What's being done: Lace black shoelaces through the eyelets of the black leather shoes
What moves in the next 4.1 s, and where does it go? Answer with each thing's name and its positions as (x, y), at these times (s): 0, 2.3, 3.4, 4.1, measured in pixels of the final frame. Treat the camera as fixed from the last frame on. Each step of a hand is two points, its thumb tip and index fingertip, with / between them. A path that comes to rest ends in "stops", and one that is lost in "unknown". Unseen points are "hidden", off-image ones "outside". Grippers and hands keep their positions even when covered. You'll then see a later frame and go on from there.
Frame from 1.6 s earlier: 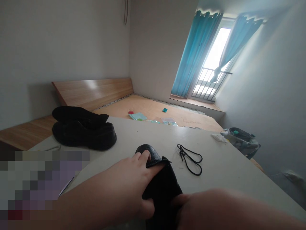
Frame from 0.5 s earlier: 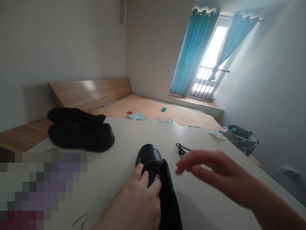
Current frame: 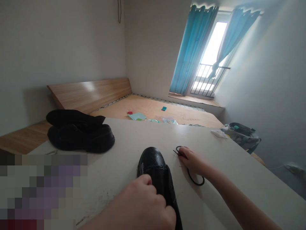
black leather shoe: (159, 180) (156, 192) (158, 195) (158, 196)
black shoelace: (190, 169) (131, 148) (135, 150) (128, 152)
left hand: (159, 221)/outside (144, 130)/(142, 135) (166, 171)/(163, 175) (165, 169)/(164, 173)
right hand: (180, 157)/(179, 157) (188, 127)/(186, 124) (170, 142)/(168, 145) (169, 174)/(175, 181)

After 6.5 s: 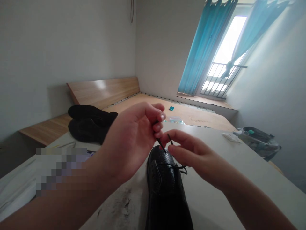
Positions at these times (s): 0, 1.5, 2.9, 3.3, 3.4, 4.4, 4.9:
black shoelace: (171, 161) (156, 158) (168, 157) (169, 153) (171, 153) (166, 162) (167, 163)
left hand: (158, 112)/(160, 109) (143, 166)/(142, 175) (176, 138)/(172, 144) (173, 135)/(173, 144) (172, 136)/(173, 143) unknown
right hand: (166, 145)/(163, 148) (164, 165)/(156, 167) (178, 134)/(183, 147) (170, 135)/(173, 144) (169, 137)/(173, 146) (175, 152)/(177, 160) (172, 151)/(173, 161)

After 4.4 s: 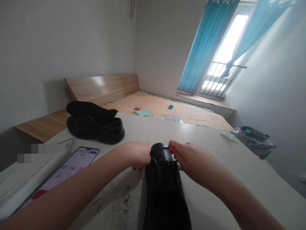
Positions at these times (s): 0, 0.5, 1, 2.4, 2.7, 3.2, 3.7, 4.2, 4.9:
black shoelace: (166, 160) (166, 160) (167, 159) (167, 156) (170, 165) (203, 155) (186, 138) (175, 145) (166, 158)
right hand: (175, 150)/(176, 158) (172, 149)/(173, 158) (165, 144)/(169, 151) (175, 141)/(177, 149) (192, 164)/(204, 185) (236, 120)/(242, 141) (216, 109)/(221, 118) (199, 113)/(198, 118) (213, 113)/(209, 117)

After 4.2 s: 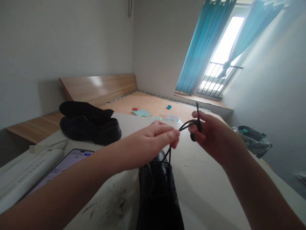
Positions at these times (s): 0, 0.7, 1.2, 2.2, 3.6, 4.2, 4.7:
black leather shoe: (158, 190) (158, 190) (158, 190) (158, 190) (161, 189) (165, 191) (162, 191)
black shoelace: (172, 146) (162, 160) (165, 164) (158, 164) (161, 164) (165, 166) (166, 166)
left hand: (180, 135)/(177, 151) (120, 74)/(123, 84) (151, 153)/(146, 161) (138, 163)/(128, 169) (144, 168)/(143, 173) (156, 182)/(146, 184) (154, 175)/(150, 185)
right hand: (196, 112)/(195, 117) (210, 112)/(207, 116) (179, 175)/(186, 184) (182, 180)/(176, 189) (183, 185)/(167, 173) (179, 179)/(174, 183) (178, 178)/(174, 185)

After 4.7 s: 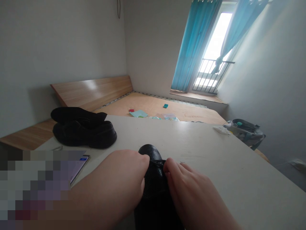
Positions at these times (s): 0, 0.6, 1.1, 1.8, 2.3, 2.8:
black shoelace: (158, 163) (178, 151) (167, 149) (166, 158) (168, 159) (165, 163)
left hand: (146, 173)/(143, 183) (176, 132)/(173, 136) (175, 127)/(172, 132) (158, 152)/(158, 156) (158, 160)/(156, 166) (161, 165)/(165, 164)
right hand: (171, 174)/(166, 181) (190, 123)/(187, 127) (170, 122)/(173, 122) (161, 129)/(165, 152) (164, 141)/(170, 152) (161, 144)/(170, 159)

